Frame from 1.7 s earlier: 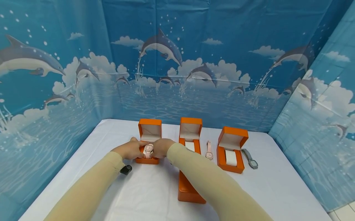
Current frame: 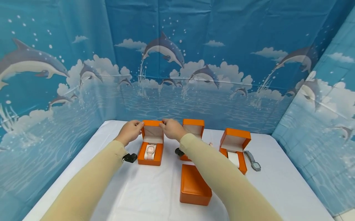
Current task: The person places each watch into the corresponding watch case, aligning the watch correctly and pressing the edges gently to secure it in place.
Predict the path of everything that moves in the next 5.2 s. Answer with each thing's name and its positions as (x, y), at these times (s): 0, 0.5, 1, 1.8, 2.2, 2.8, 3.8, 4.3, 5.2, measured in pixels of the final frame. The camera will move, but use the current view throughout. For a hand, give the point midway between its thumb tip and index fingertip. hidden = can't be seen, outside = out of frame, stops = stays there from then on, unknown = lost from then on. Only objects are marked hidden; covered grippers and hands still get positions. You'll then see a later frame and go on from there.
orange watch box: (151, 144) (152, 144) (151, 144) (151, 145) (151, 146) (151, 147) (150, 149) stops
left hand: (149, 123) (149, 122) (149, 123) (148, 126) (148, 129) (148, 133) (149, 138) (148, 142) (147, 150)
right hand: (166, 122) (166, 124) (165, 126) (165, 129) (164, 132) (163, 136) (162, 141) (163, 144) (163, 153)

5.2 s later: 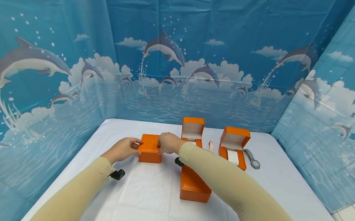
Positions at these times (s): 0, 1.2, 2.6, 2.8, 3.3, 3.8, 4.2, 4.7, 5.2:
left hand: (148, 148) (150, 147) (193, 143) (194, 144) (195, 144) (196, 145) (198, 146) stops
right hand: (163, 151) (188, 134) (216, 154) (216, 156) stops

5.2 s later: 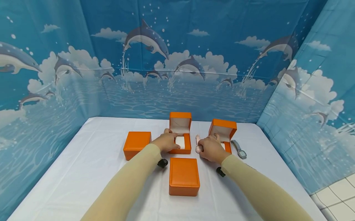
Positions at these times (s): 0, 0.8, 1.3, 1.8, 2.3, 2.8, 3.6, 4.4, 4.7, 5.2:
pink watch: (198, 148) (198, 147) (199, 147) (199, 143) (197, 138) (193, 135) (189, 135) stops
white watch cushion: (180, 142) (180, 141) (180, 139) (179, 136) stops
left hand: (187, 141) (186, 140) (185, 138) (183, 135) stops
right hand: (205, 151) (204, 149) (205, 149) (204, 145) (202, 140) (198, 136) (193, 136) (193, 135) stops

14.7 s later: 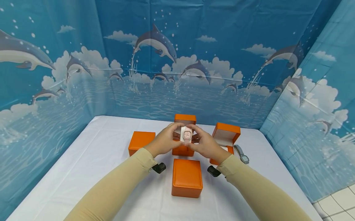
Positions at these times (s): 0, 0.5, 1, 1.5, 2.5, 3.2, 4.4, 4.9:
white watch cushion: (186, 135) (186, 135) (186, 135) (186, 135) (185, 135) (185, 137) (184, 142) (184, 142)

